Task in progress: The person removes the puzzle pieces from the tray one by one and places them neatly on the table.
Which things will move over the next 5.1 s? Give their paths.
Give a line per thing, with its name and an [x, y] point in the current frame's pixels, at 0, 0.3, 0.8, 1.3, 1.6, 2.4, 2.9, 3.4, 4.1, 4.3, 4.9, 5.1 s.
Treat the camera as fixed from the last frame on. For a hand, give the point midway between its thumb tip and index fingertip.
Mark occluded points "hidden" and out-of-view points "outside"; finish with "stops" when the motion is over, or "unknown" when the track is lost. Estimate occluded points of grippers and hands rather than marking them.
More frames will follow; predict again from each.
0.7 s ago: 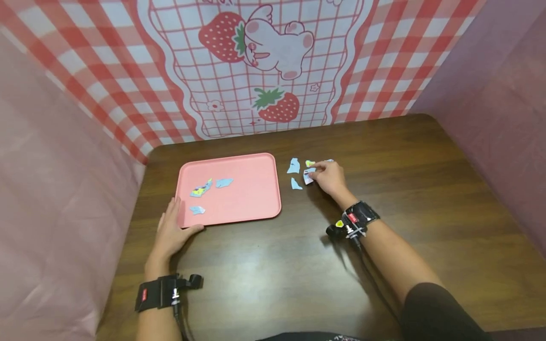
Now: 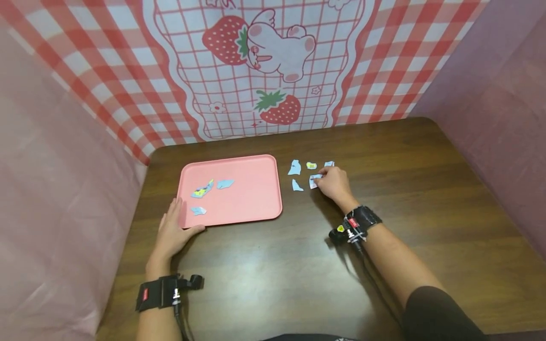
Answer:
right hand: [321, 177] [321, 176] [321, 177] [320, 174] [309, 172] [274, 174] [264, 177] [260, 184] [249, 188] [244, 189] [234, 189] [231, 190]

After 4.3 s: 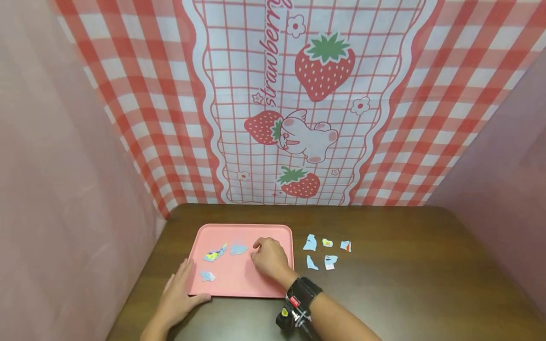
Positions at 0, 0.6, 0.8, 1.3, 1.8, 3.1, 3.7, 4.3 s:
plain light blue puzzle piece: [238, 249] [238, 249] [237, 248] [237, 251] [239, 252] [252, 248] [264, 248] [275, 247]
right hand: [259, 250] [250, 248] [246, 248] [243, 250] [247, 253] [260, 248] [272, 247] [281, 244]

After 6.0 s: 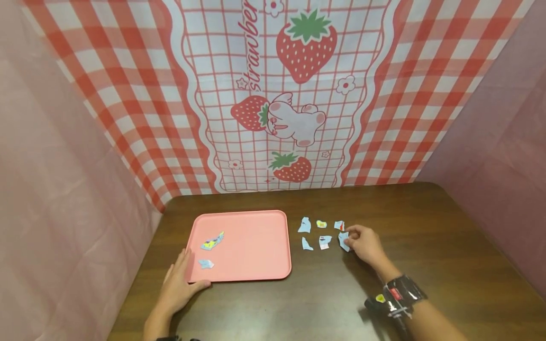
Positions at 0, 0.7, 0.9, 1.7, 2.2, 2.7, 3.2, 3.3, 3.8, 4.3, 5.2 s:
right hand: [349, 236] [349, 237] [349, 237] [347, 232] [322, 232] [282, 240] [253, 246] [249, 247] [237, 253] [217, 265] [213, 262]

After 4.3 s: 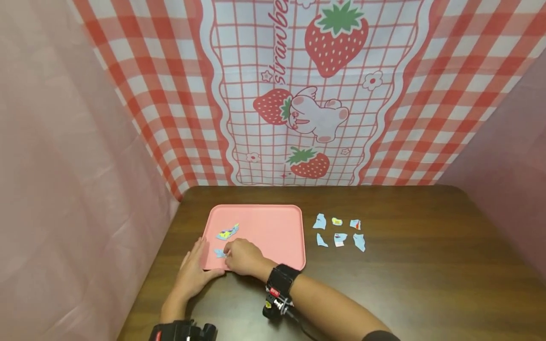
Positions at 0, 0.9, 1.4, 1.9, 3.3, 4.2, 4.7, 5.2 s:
small blue puzzle piece with pale pink edge: [219, 253] [218, 253] [223, 257] [251, 247] [338, 222] [369, 220] stops
right hand: [233, 256] [228, 253] [233, 255] [258, 246] [345, 221] [377, 220] stops

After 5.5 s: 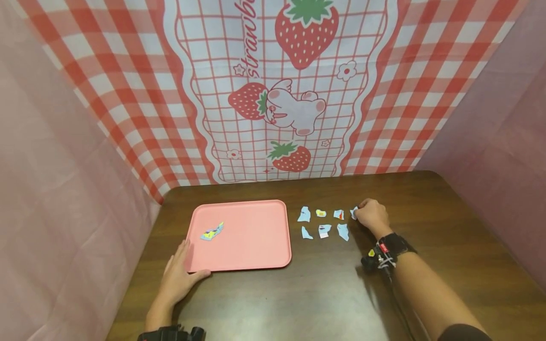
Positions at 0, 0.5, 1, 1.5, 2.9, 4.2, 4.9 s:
long blue and yellow puzzle piece: [212, 233] [212, 233] [212, 233] [212, 233] [211, 234] [233, 232] [306, 223]
right hand: [362, 211] [362, 204] [339, 199] [295, 202] [226, 228] [242, 223] [314, 212]

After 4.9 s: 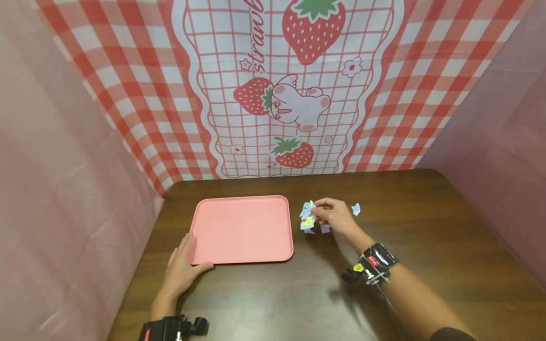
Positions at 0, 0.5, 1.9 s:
long blue and yellow puzzle piece: [309, 219] [359, 221] [366, 228]
right hand: [317, 208] [367, 211] [375, 217]

